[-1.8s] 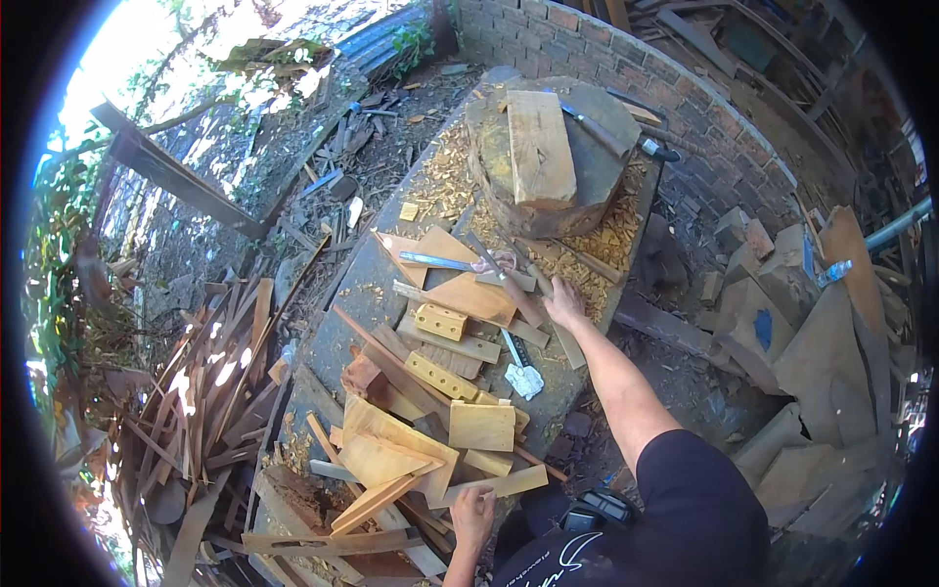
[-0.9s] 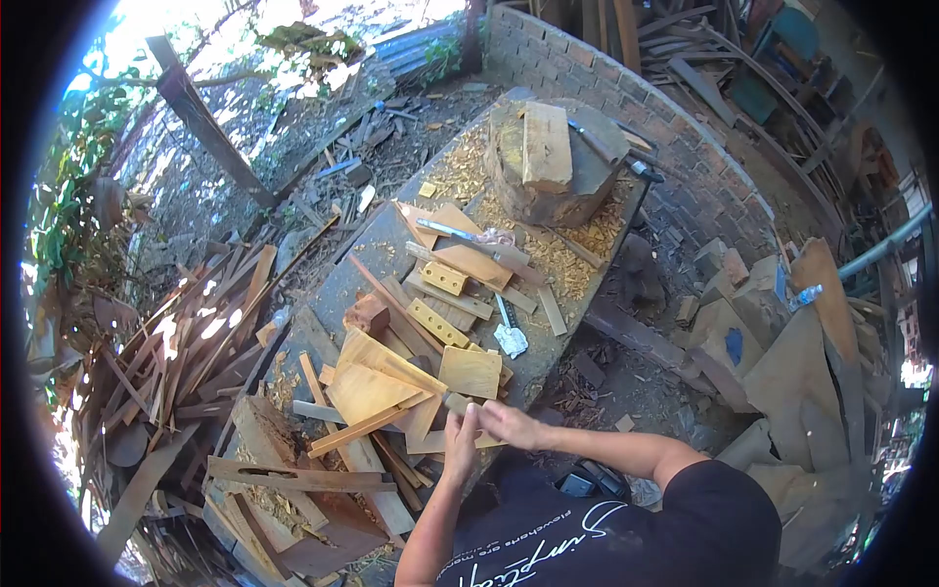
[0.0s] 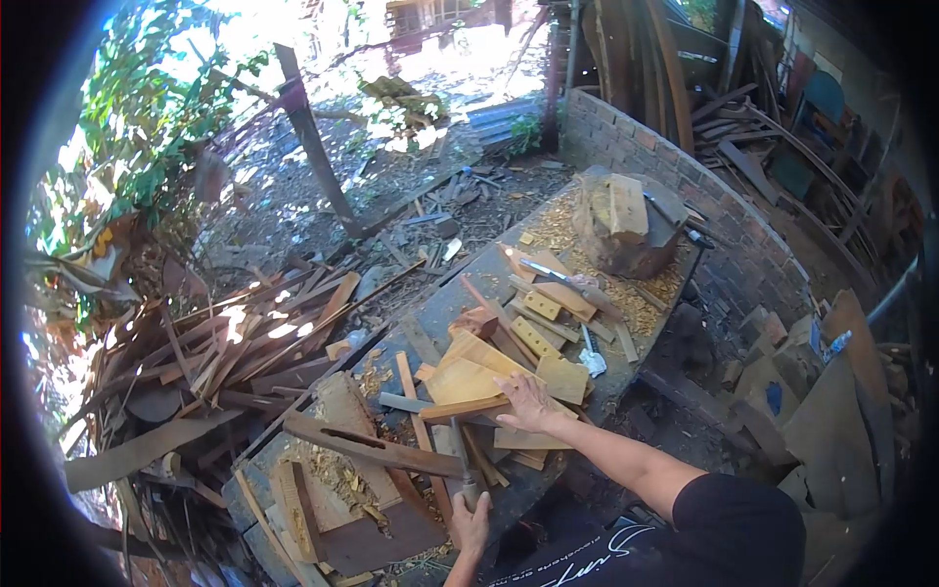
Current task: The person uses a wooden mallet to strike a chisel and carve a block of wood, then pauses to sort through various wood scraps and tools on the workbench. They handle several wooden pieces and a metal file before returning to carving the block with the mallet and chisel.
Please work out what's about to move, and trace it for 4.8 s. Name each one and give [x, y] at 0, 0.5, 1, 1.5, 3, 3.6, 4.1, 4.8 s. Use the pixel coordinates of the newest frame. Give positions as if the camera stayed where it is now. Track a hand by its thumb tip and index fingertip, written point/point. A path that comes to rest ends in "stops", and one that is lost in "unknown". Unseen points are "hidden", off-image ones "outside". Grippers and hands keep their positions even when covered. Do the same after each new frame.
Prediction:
wooden-handled chisel: [467, 473] [463, 491] [473, 494] [456, 508] [504, 397] [506, 399] [505, 385] [510, 393]
triangular wood piece with orange edge: [465, 390] [460, 392] [458, 392] [455, 391] [587, 318] stops
large pale wood block: [627, 207] [627, 207] [627, 207] [627, 207] [627, 207] [631, 208] [646, 227] [630, 218]
left hand: [483, 493]/[475, 498] [480, 510]/[471, 512] [489, 509]/[483, 516] [469, 526]/[460, 526] [520, 421]/[511, 420] [525, 418]/[516, 421] [521, 406]/[514, 409] [527, 407]/[521, 410]
right hand: [501, 419]/[498, 383] [502, 414]/[488, 389] [492, 417]/[484, 393] [482, 418]/[476, 396] [619, 255]/[631, 239] [625, 228]/[641, 219] [668, 242]/[642, 236] [640, 286]/[638, 292]

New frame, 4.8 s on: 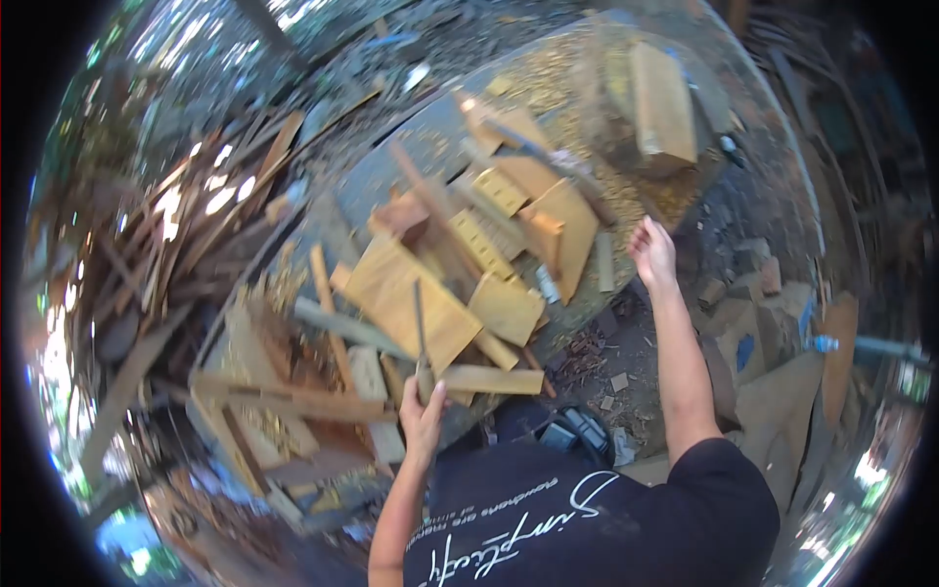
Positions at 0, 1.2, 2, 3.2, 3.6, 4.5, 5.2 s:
wooden-handled chisel: [423, 357] [441, 347] [527, 337] [539, 282] [516, 310] [367, 485] [402, 491]
wide yellow wooden board: [411, 301] [400, 310] [497, 249] stops
curved reddish wood block: [399, 219] [399, 219] [399, 219] [405, 212] [360, 268] [270, 464] [281, 444]
left hand: [442, 383]/[436, 379] [424, 369]/[417, 361] [435, 354]/[421, 344] [415, 238]/[386, 197] [304, 276]/[335, 249] [272, 485]/[249, 465] [286, 468]/[260, 436]
right hand: [645, 218]/[640, 224] [450, 335]/[459, 329] [535, 296]/[542, 292] [543, 304]/[549, 297] [525, 329]/[531, 315] [404, 440]/[393, 412] [448, 453]/[441, 440]

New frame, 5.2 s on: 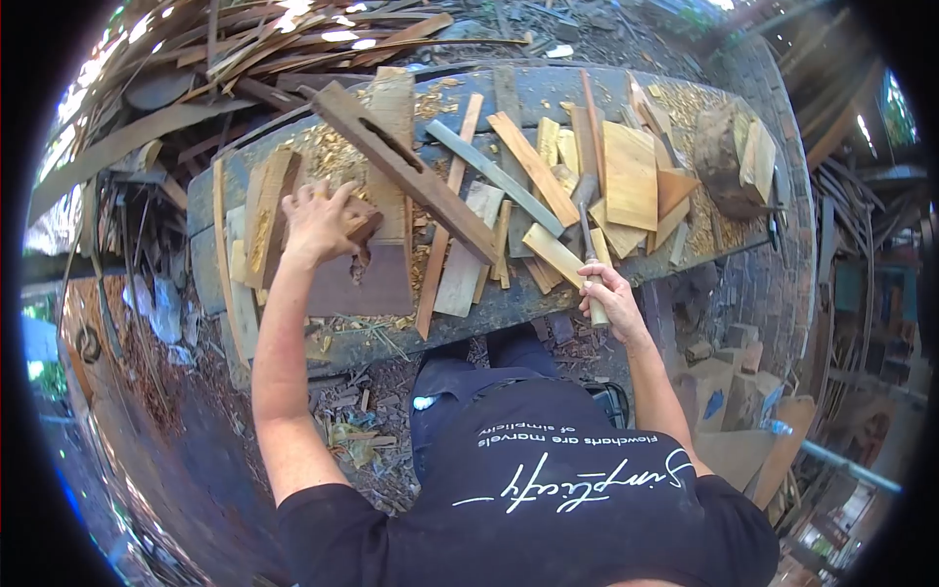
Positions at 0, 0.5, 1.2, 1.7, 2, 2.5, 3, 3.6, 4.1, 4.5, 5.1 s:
wooden-handled chisel: [591, 269] [635, 262] [656, 234] [632, 218] [608, 223] [598, 222] stops
curved reddish wood block: [354, 220] [505, 228] [563, 142] [550, 140] stops
long slotted wooden beam (mallet): [406, 170] [406, 170] [406, 170] [406, 170] [406, 170] [406, 170] [406, 170] [428, 162] [674, 162] [613, 194] [457, 113]
weathered grey wood block: [468, 252] [468, 252] [468, 252] [468, 252] [468, 252] [468, 252] [468, 252] [456, 249] [446, 256] [378, 203] [358, 185]
left hand: [350, 243]/[353, 186] [494, 247]/[513, 200] [595, 146]/[589, 133] [520, 144]/[514, 131] [475, 226]/[456, 219] [474, 282]/[440, 255] [474, 292]/[441, 252] [464, 280]/[442, 254] [429, 298]/[445, 275] [385, 276]/[346, 233] [358, 251]/[312, 209]
right hand: [587, 285]/[580, 273] [655, 259]/[629, 251] [667, 254]/[655, 247] [643, 238]/[631, 234] [618, 246]/[606, 243] [599, 231]/[594, 216] [546, 240]/[554, 211] [486, 242]/[500, 224] [609, 260]/[603, 214] [591, 266]/[600, 250] [477, 257]/[508, 214]

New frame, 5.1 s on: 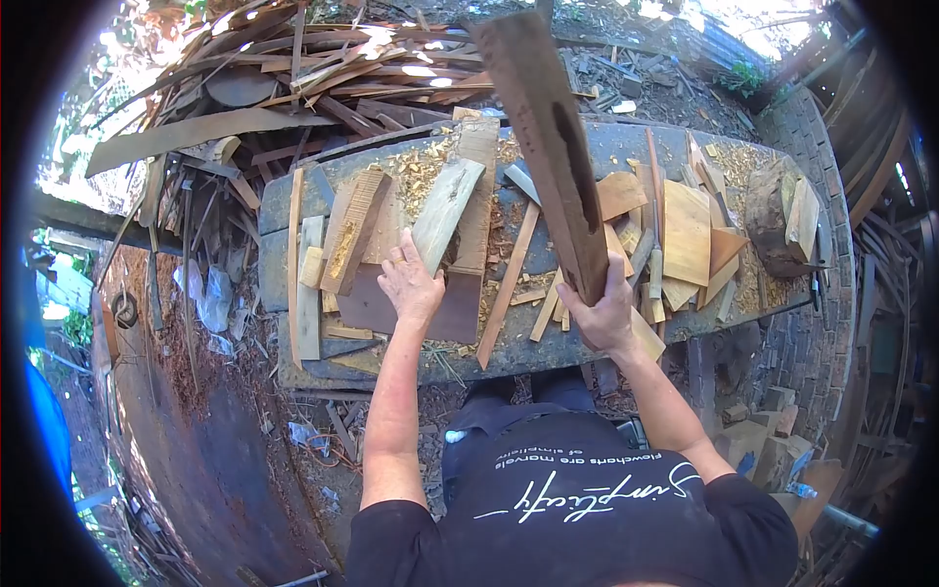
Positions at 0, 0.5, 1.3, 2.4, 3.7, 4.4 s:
long slotted wooden beam (mallet): [555, 161] [578, 240] [658, 290] [676, 278] [728, 241] [572, 200]
weathered grey wood block: [445, 214] [449, 211] [428, 216] [428, 216] [548, 222] [539, 219]
small yellow wooden stick: [565, 287] [565, 287] [565, 287] [473, 204] [539, 200] [465, 203]
left hand: [439, 275]/[402, 228] [439, 269]/[412, 223] [499, 238]/[492, 212] [502, 221]/[469, 203] [556, 231]/[531, 214] [468, 210]/[460, 203]
right hand: [557, 290]/[588, 255] [586, 321]/[607, 288] [641, 365]/[664, 342] [663, 332]/[679, 318] [733, 292]/[716, 275] [598, 253]/[607, 222]

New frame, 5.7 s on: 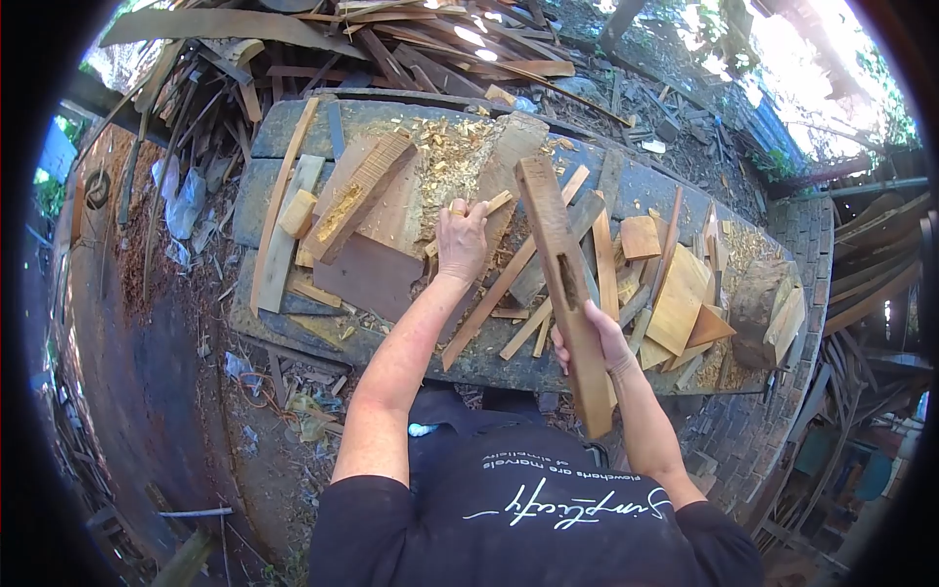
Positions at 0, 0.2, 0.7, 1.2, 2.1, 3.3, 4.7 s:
long slotted wooden beam (mallet): [565, 286] [571, 268] [549, 263] [533, 269] [567, 284] [551, 265] [566, 276]
small yellow wooden stick: [469, 223] [471, 223] [471, 222] [466, 225] [462, 199] [461, 190] [468, 206]
left hand: [481, 222]/[486, 205] [480, 225]/[485, 208] [479, 224]/[484, 207] [477, 225]/[485, 208] [471, 205]/[479, 201] [476, 208]/[480, 198] [497, 210]/[498, 197]
right hand: [588, 306]/[558, 300] [560, 324]/[581, 272] [545, 300]/[577, 271] [528, 303]/[558, 279] [561, 321]/[591, 291] [552, 306]/[579, 272] [557, 303]/[584, 281]

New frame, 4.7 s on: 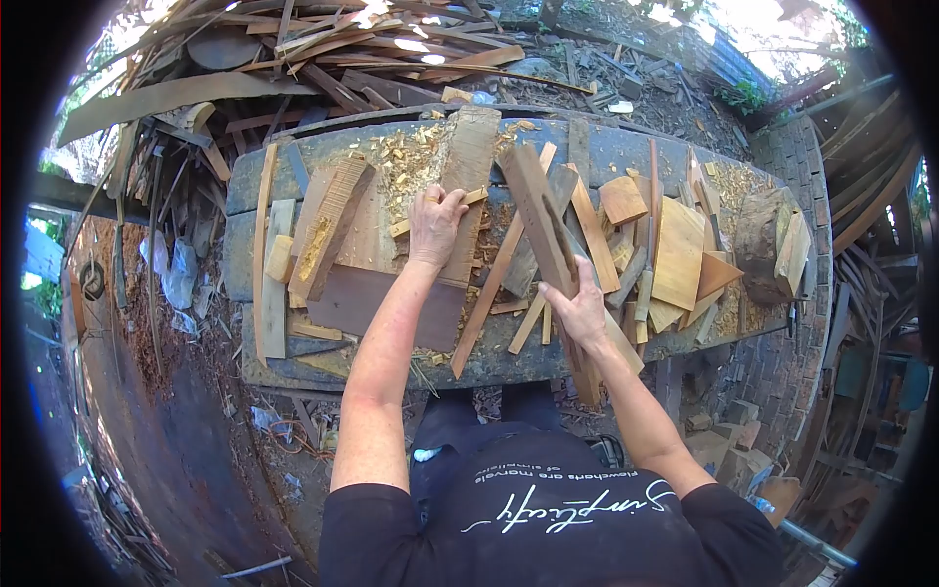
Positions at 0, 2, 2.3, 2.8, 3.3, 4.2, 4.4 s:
long slotted wooden beam (mallet): [549, 257] hidden [537, 252] [575, 276] [616, 285] [608, 266] [590, 261]
left hand: [465, 208]/[463, 195] [466, 200]/[466, 185] [467, 202]/[470, 183] [481, 212]/[480, 202] [513, 196]/[512, 199] [473, 177]/[473, 175] [466, 181]/[465, 179]

